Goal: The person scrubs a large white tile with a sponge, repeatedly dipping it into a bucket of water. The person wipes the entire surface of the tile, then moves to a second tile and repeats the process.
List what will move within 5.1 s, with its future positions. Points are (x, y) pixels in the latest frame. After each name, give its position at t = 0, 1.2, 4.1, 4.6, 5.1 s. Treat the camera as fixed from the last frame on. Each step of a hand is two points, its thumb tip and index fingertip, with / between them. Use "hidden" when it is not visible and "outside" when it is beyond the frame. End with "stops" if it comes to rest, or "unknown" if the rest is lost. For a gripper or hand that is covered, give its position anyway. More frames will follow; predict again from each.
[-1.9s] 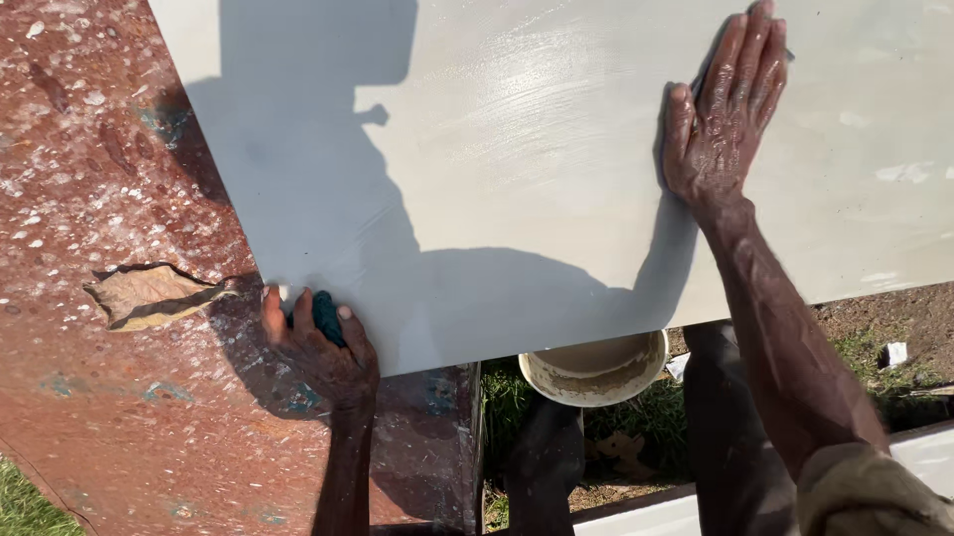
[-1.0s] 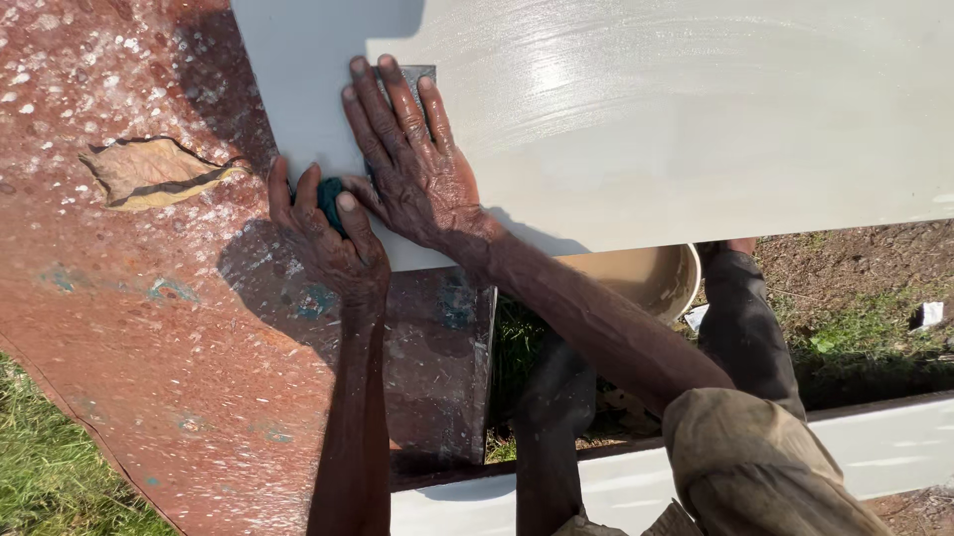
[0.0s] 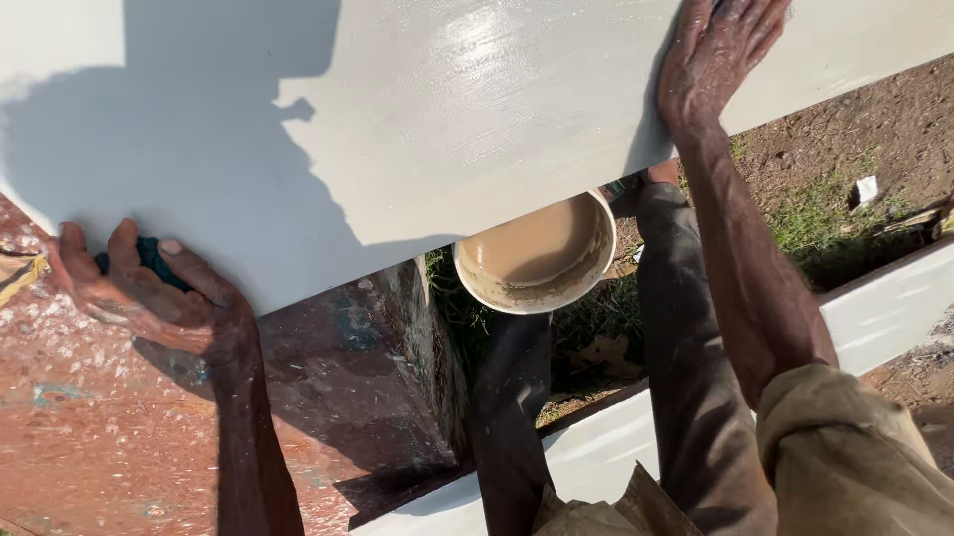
teal sponge: (152, 261) (254, 42) outside outside outside
left hand: (169, 238)/(143, 217) (280, 24)/outside outside outside outside
right hand: (684, 41)/(756, 3) outside outside outside outside

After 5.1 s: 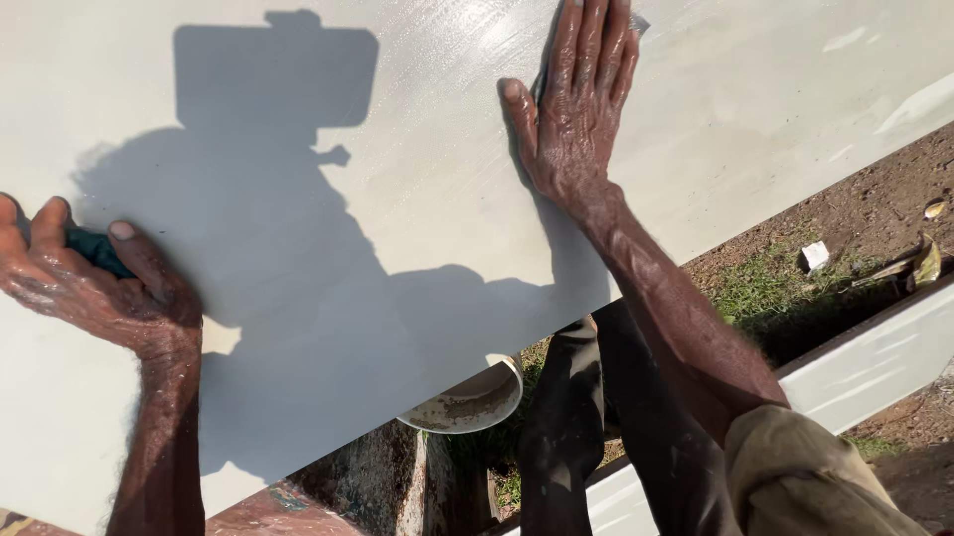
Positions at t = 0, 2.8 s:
teal sponge: (92, 250) (418, 152)
gray sandpaper piece: (596, 52) (567, 215)
left hand: (121, 247)/(71, 221) (438, 133)/(411, 95)
right hand: (533, 89)/(595, 16) (517, 253)/(549, 190)

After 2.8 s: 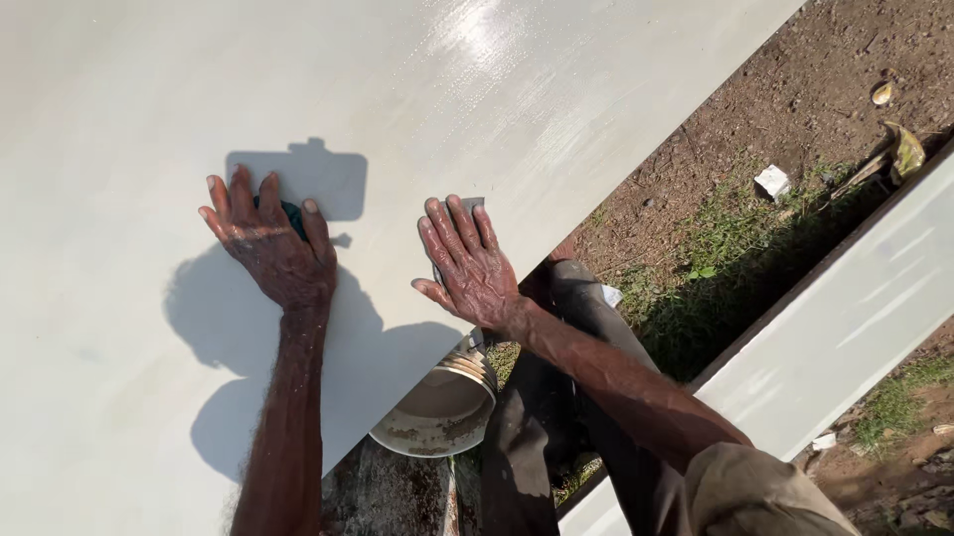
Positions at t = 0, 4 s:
gray sandpaper piece: (464, 226) outside
right hand: (430, 273)/(436, 210) (613, 35)/outside

